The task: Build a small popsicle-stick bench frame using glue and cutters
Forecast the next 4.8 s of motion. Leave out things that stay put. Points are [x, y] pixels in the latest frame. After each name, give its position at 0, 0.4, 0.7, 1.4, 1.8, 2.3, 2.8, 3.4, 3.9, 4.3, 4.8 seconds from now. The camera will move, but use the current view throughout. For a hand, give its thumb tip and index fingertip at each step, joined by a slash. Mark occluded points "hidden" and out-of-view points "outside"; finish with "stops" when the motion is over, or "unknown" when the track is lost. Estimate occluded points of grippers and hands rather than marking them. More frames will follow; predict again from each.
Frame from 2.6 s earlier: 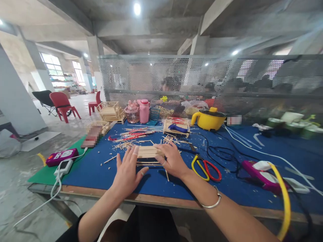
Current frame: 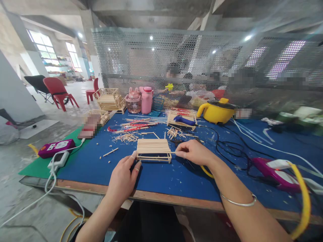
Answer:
thin wooden stick: [157, 153] [158, 153] [158, 152] [158, 152] [158, 152] [159, 152] [158, 153] [159, 152] [171, 151] [157, 148] [156, 128]
left hand: [139, 162]/[139, 151] [139, 162]/[138, 154] [140, 162]/[138, 153] [141, 163]/[139, 155] [141, 163]/[138, 154] [141, 162]/[139, 153] [137, 160]/[135, 151] [154, 153]/[143, 133] [168, 146]/[166, 149] [166, 149]/[164, 153] [152, 132]/[150, 138]
right hand: [178, 153]/[177, 157] [176, 153]/[173, 155] [175, 152]/[174, 157] [172, 153]/[175, 158] [172, 153]/[175, 158] [173, 153]/[175, 157] [172, 153]/[174, 158] [172, 153]/[173, 158] [175, 152]/[175, 156] [171, 148]/[169, 151] [180, 159]/[185, 145]

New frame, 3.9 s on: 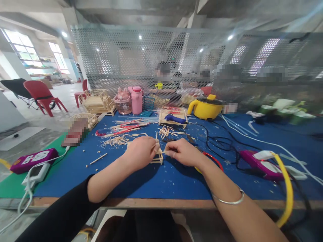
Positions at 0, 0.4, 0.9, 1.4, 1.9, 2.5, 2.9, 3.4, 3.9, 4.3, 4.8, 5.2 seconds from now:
thin wooden stick: [160, 152] [145, 150] [144, 129] [143, 129] [193, 135] [199, 136] [193, 126] [153, 123] [158, 126] [159, 128] [159, 129] [158, 131]
blue-handled cutters: hidden hidden [173, 145] [174, 141] [180, 122] [178, 123] [185, 131] [169, 134] [167, 139] stops
left hand: [158, 146]/[156, 150] [156, 150]/[154, 154] [140, 133]/[139, 140] [139, 135]/[138, 142] [190, 145]/[188, 149] [194, 143]/[195, 154] [186, 134]/[187, 144] [152, 129]/[151, 138] [155, 132]/[153, 138] [155, 134]/[153, 141] [155, 134]/[152, 143] [157, 133]/[149, 144]
right hand: [166, 152]/[166, 156] [161, 148]/[159, 152] [172, 158]/[176, 143] [174, 150]/[179, 138] [183, 125]/[171, 126] [181, 126]/[172, 128] [184, 126]/[168, 126] [170, 148]/[164, 128] [168, 153]/[158, 133] [169, 152]/[157, 136] [171, 151]/[160, 134] [168, 152]/[160, 135]

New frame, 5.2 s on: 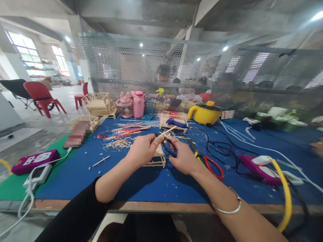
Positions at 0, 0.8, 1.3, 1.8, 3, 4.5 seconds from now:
thin wooden stick: [163, 134] [141, 137] [163, 144] [150, 157] [146, 159] [145, 159]
blue-handled cutters: [170, 144] [183, 141] [177, 144] [171, 146] stops
left hand: [162, 137]/[154, 148] [143, 128]/[149, 133] [157, 143]/[163, 131] [129, 156]/[133, 143] [130, 162]/[130, 157] [130, 163]/[131, 158]
right hand: [171, 156]/[164, 139] [184, 150]/[177, 141] [170, 144]/[169, 144] [166, 159]/[169, 164] [161, 158]/[164, 163] [161, 157]/[160, 157]

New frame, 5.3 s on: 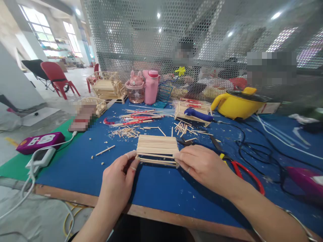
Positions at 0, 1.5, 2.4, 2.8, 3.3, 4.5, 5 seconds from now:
thin wooden stick: [156, 156] [160, 156] [161, 156] [169, 155] [165, 158] [160, 157] [159, 171]
left hand: [137, 159]/[138, 152] [134, 165]/[143, 151] [138, 162]/[142, 151] [139, 161]/[137, 148] [139, 160]/[145, 154] [136, 156]/[142, 154] [134, 169]/[136, 159]
right hand: [178, 159]/[177, 161] [179, 156]/[177, 159] [182, 158]/[186, 166] [193, 156]/[199, 165] [188, 159]/[192, 168] [182, 164]/[178, 162] [186, 177]/[181, 177]

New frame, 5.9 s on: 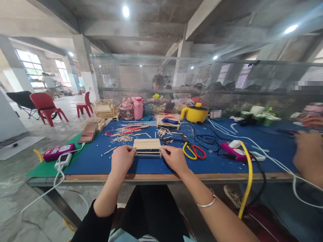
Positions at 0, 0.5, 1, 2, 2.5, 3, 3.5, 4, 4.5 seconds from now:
left hand: [134, 148]/[135, 152] [134, 148]/[135, 152] [134, 148]/[134, 152] [129, 146]/[131, 146] [131, 150]/[130, 144] [134, 150]/[132, 146] [134, 152]/[134, 147] [134, 152]/[136, 150] [135, 152]/[136, 151]

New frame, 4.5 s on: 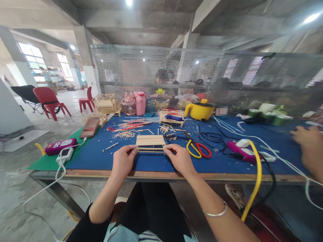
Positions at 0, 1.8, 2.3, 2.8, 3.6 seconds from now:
thin wooden stick: [150, 148] [125, 141] [125, 141] [125, 141] hidden
pair of wooden chopsticks: hidden [112, 139] [152, 135] [150, 140] [151, 131]
red and clear chopstick wrapper: hidden [118, 156] [123, 140] [127, 127] [127, 127]
left hand: [137, 149]/[138, 147] [101, 131]/[115, 131] unknown
right hand: [165, 149]/[163, 147] [131, 145]/[131, 149] [152, 117]/[151, 131] [159, 125]/[167, 137] [161, 122]/[164, 132]

